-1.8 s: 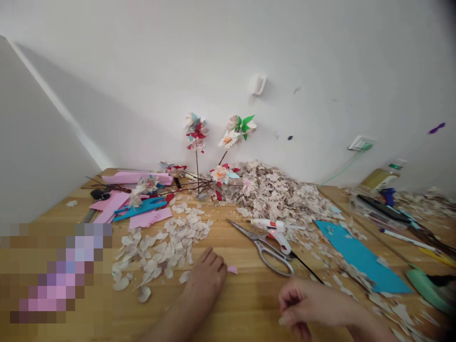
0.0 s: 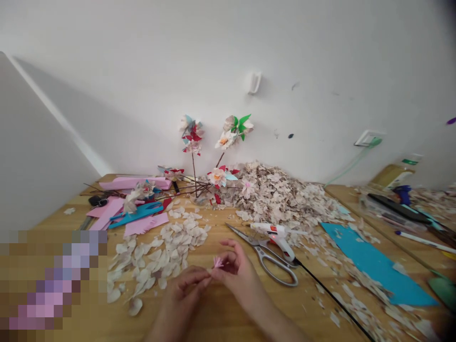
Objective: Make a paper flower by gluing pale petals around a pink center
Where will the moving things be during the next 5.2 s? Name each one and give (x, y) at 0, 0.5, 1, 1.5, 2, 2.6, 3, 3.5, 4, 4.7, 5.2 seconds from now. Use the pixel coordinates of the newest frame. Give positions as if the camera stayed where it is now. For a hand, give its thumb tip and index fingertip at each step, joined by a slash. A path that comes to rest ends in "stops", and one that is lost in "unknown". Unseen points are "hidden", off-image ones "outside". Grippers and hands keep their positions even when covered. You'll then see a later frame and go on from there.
pink fringed paper flower center: (216, 264) (204, 277) (204, 270) (210, 280) (170, 247) (174, 247) (156, 237) (169, 243) (169, 247) (171, 247) (159, 241)
left hand: (212, 279)/(220, 277) (209, 286)/(205, 296) (207, 281)/(207, 287) (213, 292)/(214, 287) (178, 255)/(175, 263) (180, 255)/(181, 255) (166, 242)/(163, 246) (176, 249)/(175, 257) (175, 250)/(175, 257) (178, 251)/(177, 259) (168, 247)/(165, 253)
right hand: (210, 272)/(220, 245) (204, 285)/(209, 248) (198, 292)/(208, 259) (204, 300)/(208, 272) (211, 260)/(211, 264) (214, 249)/(200, 231) (213, 254)/(198, 236) (202, 254)/(185, 239) (211, 265)/(193, 251) (213, 255)/(201, 241) (203, 259)/(191, 247)

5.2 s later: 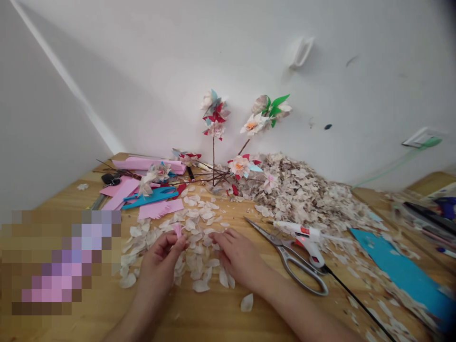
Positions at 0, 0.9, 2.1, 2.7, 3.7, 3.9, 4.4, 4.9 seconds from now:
pink fringed paper flower center: (178, 230) (170, 230) (172, 230) (197, 248) (209, 260) (206, 254) (205, 249) (204, 248)
left hand: (189, 237)/(184, 243) (182, 233)/(177, 240) (184, 237)/(181, 246) (207, 254)/(202, 263) (221, 267)/(218, 269) (217, 261)/(214, 264) (215, 258)/(212, 258) (213, 257)/(208, 256)
right hand: (222, 253)/(209, 239) (229, 254)/(215, 236) (204, 238)/(193, 224) (221, 251)/(216, 240) (218, 259)/(224, 244) (221, 256)/(227, 243) (221, 254)/(226, 248) (243, 267)/(246, 260)

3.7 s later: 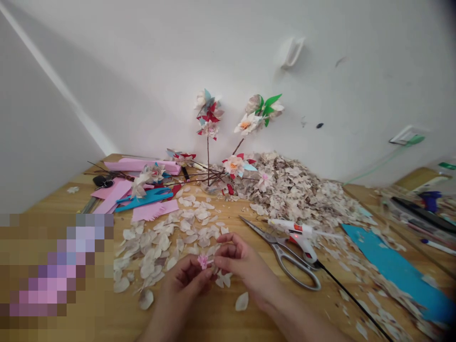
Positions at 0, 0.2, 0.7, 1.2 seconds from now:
pink fringed paper flower center: (203, 261) (200, 255) (199, 250) (199, 249)
left hand: (215, 268)/(213, 269) (211, 261)/(208, 265) (209, 259)/(206, 258) (208, 258)/(203, 257)
right hand: (212, 260)/(219, 244) (215, 256)/(221, 243) (215, 255)/(220, 248) (237, 266)/(241, 260)

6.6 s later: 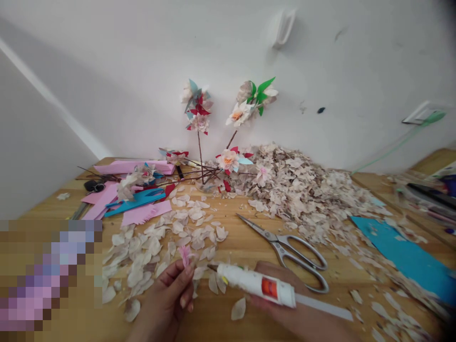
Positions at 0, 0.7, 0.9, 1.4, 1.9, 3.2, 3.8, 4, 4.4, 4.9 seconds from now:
pink fringed paper flower center: (185, 256) (188, 258) (186, 260) (187, 262) (193, 264) (219, 277) (221, 279) (220, 281) (219, 285) (218, 287)
white hot glue gun: (264, 286) (263, 239) (272, 237) (278, 238) stops
silver scissors: (281, 244) (281, 244) (295, 241) (299, 228) (294, 229) stops
pale petal: (197, 273) hidden hidden hidden hidden (210, 292) stops
left hand: (196, 265)/(191, 268) (199, 272)/(195, 269) (196, 273)/(193, 273) (196, 273)/(193, 274) (203, 276)/(199, 281) (208, 281)/(197, 275) stops
right hand: (249, 289)/(255, 292) (255, 247)/(256, 244) (263, 244)/(263, 239) (270, 252)/(268, 236) (300, 248)/(308, 232) (223, 294)/(220, 292) (223, 292)/(224, 295) (221, 294)/(221, 297) (220, 294)/(219, 299) (220, 293)/(216, 299)

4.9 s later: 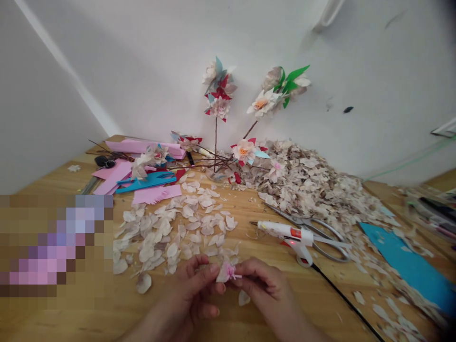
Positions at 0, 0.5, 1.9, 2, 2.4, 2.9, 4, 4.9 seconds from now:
pink fringed paper flower center: (231, 272) (232, 263) (228, 271) (227, 272) (226, 272) (225, 275) (223, 277) (226, 268)
pale petal: (223, 274) (225, 264) (221, 273) (220, 273) (220, 277) hidden hidden (221, 274)
left hand: (222, 265)/(210, 261) (213, 256)/(216, 261) (217, 262)/(214, 252) (219, 263)/(214, 252) (219, 270)/(213, 254) (220, 274)/(214, 254) (220, 270)/(214, 254) (232, 281)/(214, 246)
right hand: (232, 278)/(228, 282) (233, 275)/(237, 277) (230, 282)/(232, 285) (229, 283)/(232, 286) (228, 285)/(232, 288) (228, 287)/(231, 288) (228, 289)/(228, 291) (233, 287)/(231, 285)

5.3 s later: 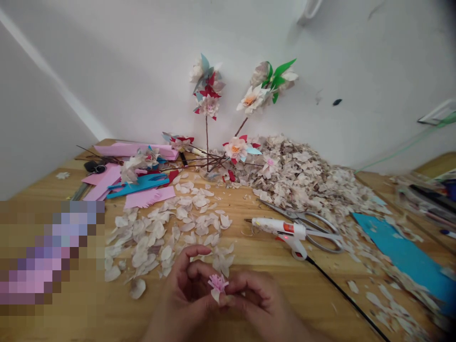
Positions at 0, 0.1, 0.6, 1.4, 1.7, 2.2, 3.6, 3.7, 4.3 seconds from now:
pink fringed paper flower center: (218, 283) (219, 288) (222, 302) (225, 321) (225, 317) (216, 266) (174, 239) (175, 241) (193, 270)
pale petal: (215, 294) (216, 301) (222, 317) (223, 334) (223, 331) (210, 273) (168, 245) (170, 247) (187, 279)
pale petal: hidden hidden hidden hidden hidden hidden hidden (217, 243) (218, 271)
left hand: (229, 297)/(209, 253) (231, 300)/(209, 253) (230, 304)/(208, 263) (234, 333)/(217, 270) (237, 333)/(219, 267) (222, 278)/(213, 262) (192, 244)/(187, 247) (193, 246)/(188, 245) (210, 271)/(210, 272)
right hand: (221, 300)/(222, 302) (223, 300)/(222, 305) (225, 307)/(219, 309) (227, 316)/(219, 318) (226, 320)/(221, 317) (221, 280)/(219, 281) (226, 244)/(223, 241) (224, 244)/(226, 240) (217, 278)/(225, 253)

